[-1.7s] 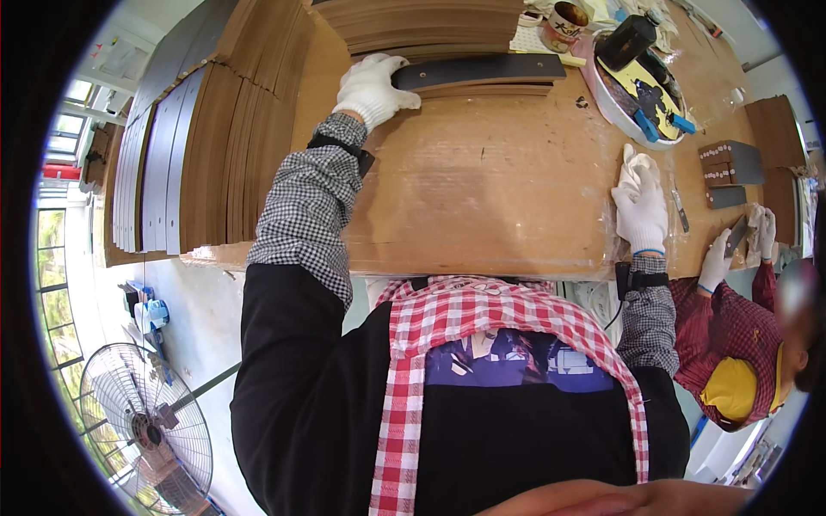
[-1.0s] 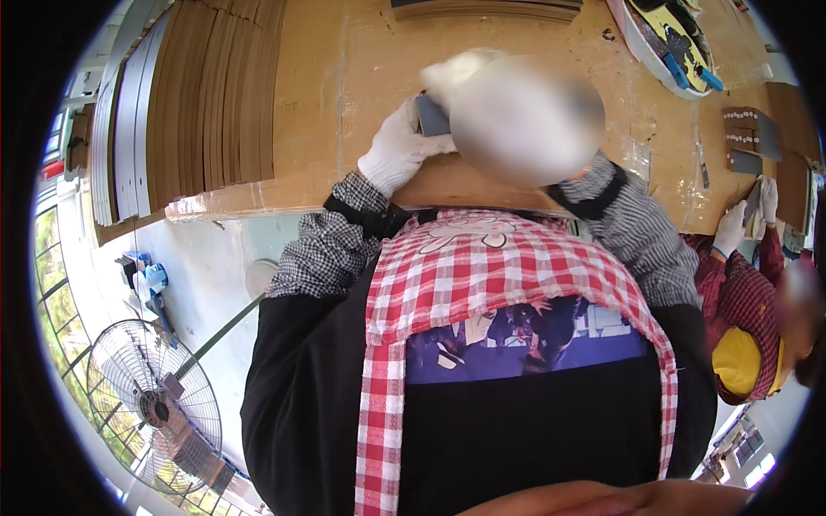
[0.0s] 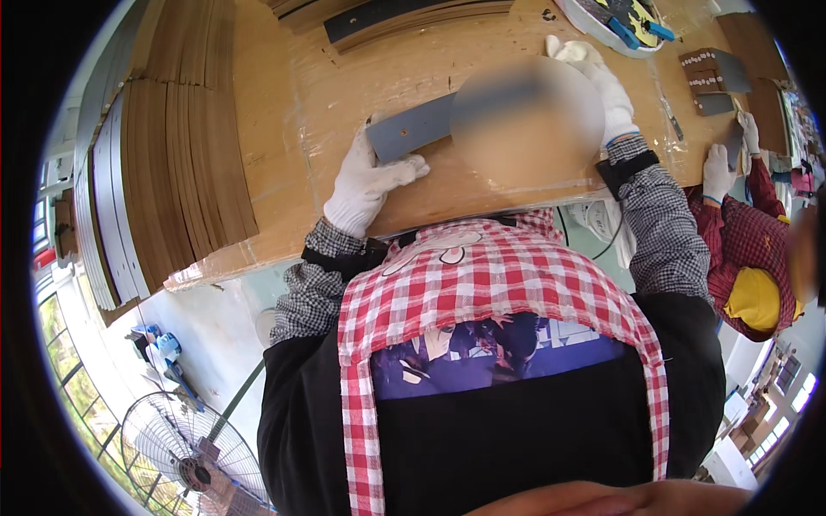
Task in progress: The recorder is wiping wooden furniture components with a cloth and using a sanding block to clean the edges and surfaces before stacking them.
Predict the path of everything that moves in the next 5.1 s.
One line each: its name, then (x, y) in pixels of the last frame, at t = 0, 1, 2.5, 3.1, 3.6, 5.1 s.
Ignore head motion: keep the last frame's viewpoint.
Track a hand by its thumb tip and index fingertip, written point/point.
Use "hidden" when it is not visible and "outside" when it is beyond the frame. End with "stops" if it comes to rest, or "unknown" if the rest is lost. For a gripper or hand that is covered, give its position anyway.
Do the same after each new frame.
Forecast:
dark wooden slat with two holes: (458, 111) (467, 114) (451, 120) (441, 125) (437, 132) (432, 130)
white wiping cloth: (574, 59) (334, 137) (609, 84) stops
blue sanding block: (622, 31) (622, 31) (622, 31) (622, 31) (622, 31) (301, 105)
left hand: (412, 156)/(404, 124) (395, 157)/(378, 114) (393, 157)/(377, 114) (388, 160)/(369, 113) (384, 139)/(388, 116) (414, 140)/(418, 140)
right hand: (558, 74)/(564, 62) (363, 173)/(361, 155) (528, 122)/(527, 70) (521, 134)/(511, 88) (519, 148)/(511, 97) (323, 92)/(307, 97)

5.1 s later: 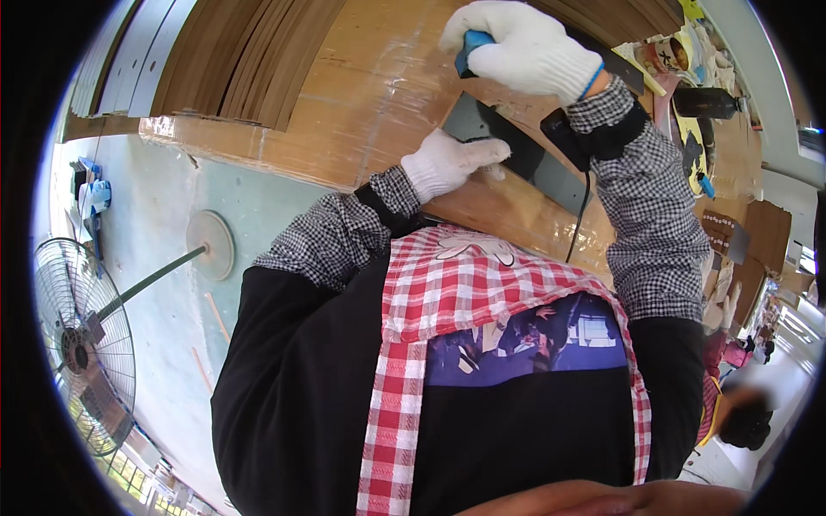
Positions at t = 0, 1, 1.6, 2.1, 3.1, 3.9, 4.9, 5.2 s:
dark wooden slat with two holes: (519, 150) (531, 150) (525, 150) (521, 150) (524, 151) (551, 104) (561, 102) (556, 118)
blue sanding block: (472, 53) (540, 60) (483, 130) (642, 188) (701, 172) (707, 160) stops
left hand: (502, 148)/(497, 148) (515, 159)/(509, 151) (504, 163)/(499, 124) (489, 157)/(496, 116) (489, 164)/(494, 116) (605, 101)/(549, 32) (459, 40)/(474, 57) (479, 38)/(484, 54)
right hand: (479, 56)/(453, 45) (540, 71)/(524, 42) (485, 126)/(462, 107) (635, 188)/(628, 179) (684, 168)/(697, 159) (579, 170)/(602, 113) (576, 130)/(559, 93) (589, 112)/(569, 82)

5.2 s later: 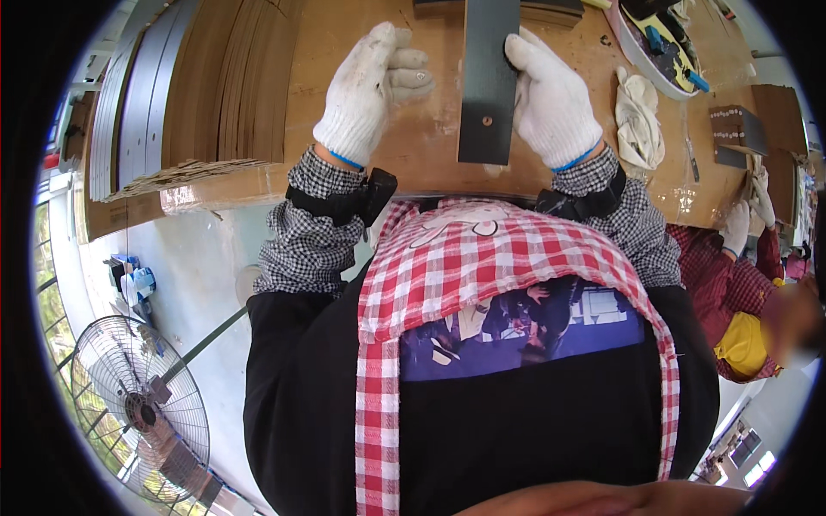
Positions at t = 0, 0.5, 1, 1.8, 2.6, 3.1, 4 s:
dark wooden slat with two holes: (490, 64) (471, 26) (497, 65) (496, 44) outside (125, 103) hidden
left hand: (378, 29)/(405, 40) (477, 89)/(439, 42) (452, 61)/(455, 47) (465, 86)/(458, 61) (289, 95)/(232, 39) (122, 140)/(112, 134) (179, 83)/(167, 70)
right hand: (515, 44)/(489, 28) (487, 51)/(471, 30) (524, 47)/(497, 27) (510, 74)/(497, 41) (448, 94)/(428, 60) (479, 97)/(468, 81) (550, 77)/(540, 65)

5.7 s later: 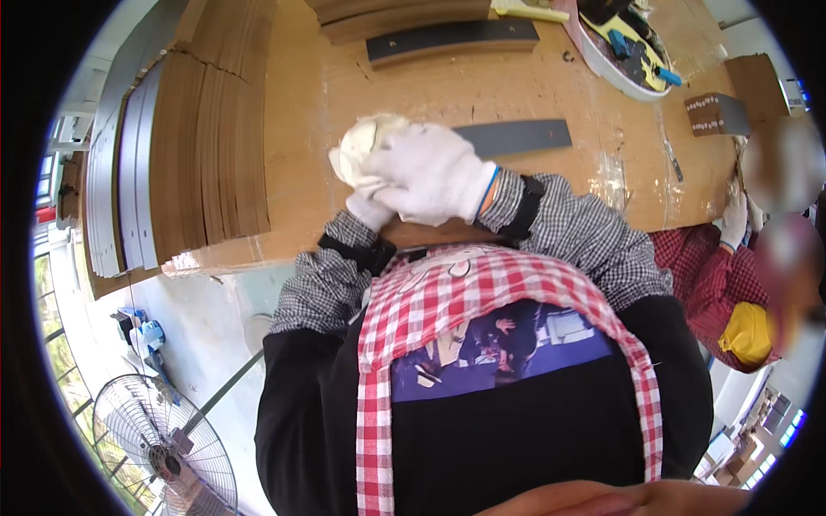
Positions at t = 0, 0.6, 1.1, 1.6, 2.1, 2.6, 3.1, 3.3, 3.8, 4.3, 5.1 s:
dark wooden slat with two holes: (490, 138) (498, 144) (486, 136) (461, 151) (469, 156) (455, 152) (484, 133) (470, 130) (458, 125) (435, 152) (434, 157)
white wiping cloth: (365, 148) (401, 148) (602, 134) (562, 145) (464, 154) (463, 122) (583, 135) (619, 143) stops
left hand: (414, 166)/(417, 139) (448, 179)/(433, 137) (417, 154)/(417, 137) (428, 188)/(420, 138) (425, 188)/(423, 151) (417, 183)/(412, 149) (393, 150)/(400, 145) (386, 130)/(408, 162) (339, 137)/(409, 145) (414, 137)/(430, 135) (427, 156)/(431, 146)
right hand: (395, 181)/(392, 163) (426, 179)/(425, 153) (598, 122)/(607, 114) (557, 148)/(564, 130) (446, 163)/(447, 144) (454, 158)/(450, 133) (573, 139)/(593, 96) (533, 136)/(530, 94) (524, 144)/(517, 100) (492, 176)/(485, 126) (607, 49)/(617, 34)

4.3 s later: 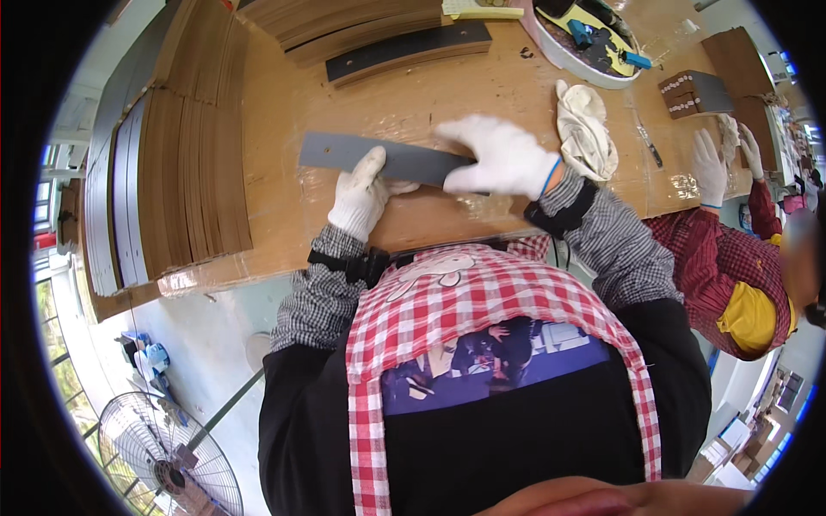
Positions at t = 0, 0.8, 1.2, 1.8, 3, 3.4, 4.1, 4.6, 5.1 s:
dark wooden slat with two holes: (398, 161) (398, 166) (404, 162) (394, 165) (404, 166) (390, 154) (289, 136) (85, 172) (120, 192)
blue sanding block: (580, 34) (573, 31) (586, 26) (540, 118) (507, 150) (543, 153) (406, 188) (411, 148) (449, 135)
left hand: (376, 148)/(393, 145) (390, 166)/(395, 156) (397, 165)/(407, 159) (390, 161)/(403, 158) (401, 164)/(410, 164) (358, 151)/(376, 146) (335, 118)/(321, 113) (115, 204)/(68, 171) (126, 235)/(112, 204)
right hand: (453, 178)/(444, 130) (570, 39)/(580, 22) (582, 26)/(582, 8) (538, 124)/(544, 89) (510, 157)/(500, 138) (554, 148)/(536, 129) (422, 200)/(404, 159) (416, 162)/(399, 134) (465, 128)/(446, 122)

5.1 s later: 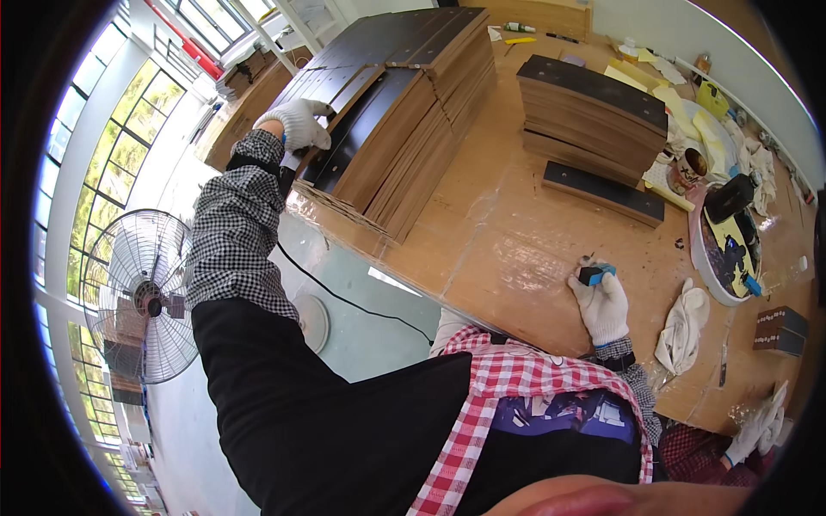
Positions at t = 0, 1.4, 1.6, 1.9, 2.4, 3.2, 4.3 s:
dark wooden slat with two holes: (605, 191) (611, 190) (593, 211) (587, 267) (585, 271) stops
white wiping cloth: (681, 328) (681, 328) (680, 317) (671, 300) (580, 252) (634, 310) (676, 343)
blue sanding block: (596, 273) (717, 269) (713, 261) stops
left hand: (323, 146)/(324, 113) (547, 192)/(547, 150) (539, 223)/(537, 181) (534, 278)/(543, 241) (542, 282)/(549, 250) (529, 265)/(536, 223) (531, 265)/(536, 248)
right hand: (608, 276)/(599, 263) (718, 282)/(724, 258) (689, 311)/(707, 287) (671, 296)/(681, 282) (575, 265)/(576, 264) (630, 318)/(643, 297) (698, 301)/(723, 286)

